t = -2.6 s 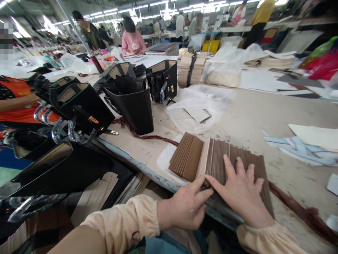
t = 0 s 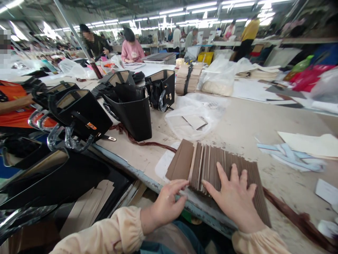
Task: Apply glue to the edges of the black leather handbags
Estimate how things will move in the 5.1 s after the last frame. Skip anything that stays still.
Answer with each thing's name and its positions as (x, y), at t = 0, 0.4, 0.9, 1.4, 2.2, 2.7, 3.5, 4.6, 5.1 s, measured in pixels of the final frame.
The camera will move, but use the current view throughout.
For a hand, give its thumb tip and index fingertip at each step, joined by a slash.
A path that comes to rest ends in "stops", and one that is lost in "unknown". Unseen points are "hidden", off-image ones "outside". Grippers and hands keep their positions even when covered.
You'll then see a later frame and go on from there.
small stack of brown panels: (181, 161) (181, 161) (185, 162) (190, 127) (188, 123) stops
large stack of brown panels: (227, 176) (233, 180) (239, 185) (238, 186) (231, 180) (236, 185) (221, 178) (242, 195) (248, 197)
brown fabric strip: (288, 212) (288, 212) (288, 212) (288, 212) (288, 212) (287, 212) (213, 160) (253, 151) (249, 166)
left hand: (184, 196)/(190, 183) (188, 184)/(193, 176) (184, 166)/(182, 152) (191, 126)/(189, 127) (194, 159)/(192, 151) (215, 175)/(212, 166) (205, 169)/(206, 158) (293, 169)/(275, 170) (295, 178)/(274, 176)
right hand: (207, 181)/(220, 164) (198, 173)/(216, 158) (198, 173)/(215, 159) (198, 174)/(214, 159) (198, 174)/(216, 158) outside/(331, 231) (218, 162)/(209, 157) (300, 146)/(286, 126) (270, 208)/(273, 198)

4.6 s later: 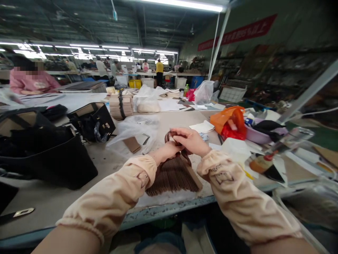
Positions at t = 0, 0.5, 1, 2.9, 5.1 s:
brown fabric strip: (177, 145) (186, 154) (189, 158) (211, 157) (188, 156)
left hand: (185, 147)/(181, 151) (189, 150)/(185, 154) (193, 155)/(187, 158) (236, 154)/(234, 151) (181, 154)/(184, 156)
right hand: (176, 137)/(171, 129) (194, 173)/(195, 166) (190, 164)/(190, 163) (195, 151)/(190, 157) (195, 157)/(192, 157)

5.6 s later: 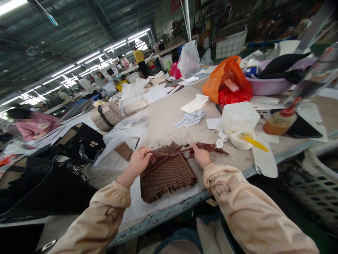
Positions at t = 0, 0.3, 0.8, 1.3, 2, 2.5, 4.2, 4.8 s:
brown fabric strip: (172, 153) (173, 154) (177, 156) (182, 142) (175, 155) (173, 160) (148, 174) (156, 155)
left hand: (153, 154)/(153, 154) (154, 142)/(152, 145) (164, 146)/(161, 147) (186, 141)/(181, 144) (168, 139)/(167, 138) (163, 141)/(162, 138) (131, 161)/(138, 158) (156, 134)/(159, 134)
right hand: (189, 142)/(188, 146) (194, 135)/(195, 145) (196, 133)/(195, 140) (188, 127)/(187, 137) (178, 151)/(183, 154) (183, 155)/(186, 157) (160, 165)/(166, 167) (160, 165)/(163, 166)

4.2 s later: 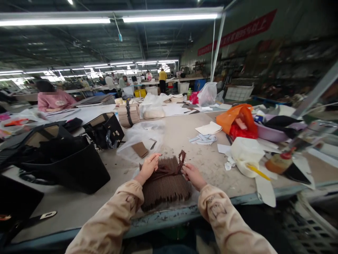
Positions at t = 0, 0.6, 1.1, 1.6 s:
brown fabric strip: (169, 171) (179, 157) (201, 165) (190, 170)
left hand: (160, 155)/(162, 155) (187, 140)/(188, 141) (211, 150)/(211, 151) (180, 176)/(179, 178)

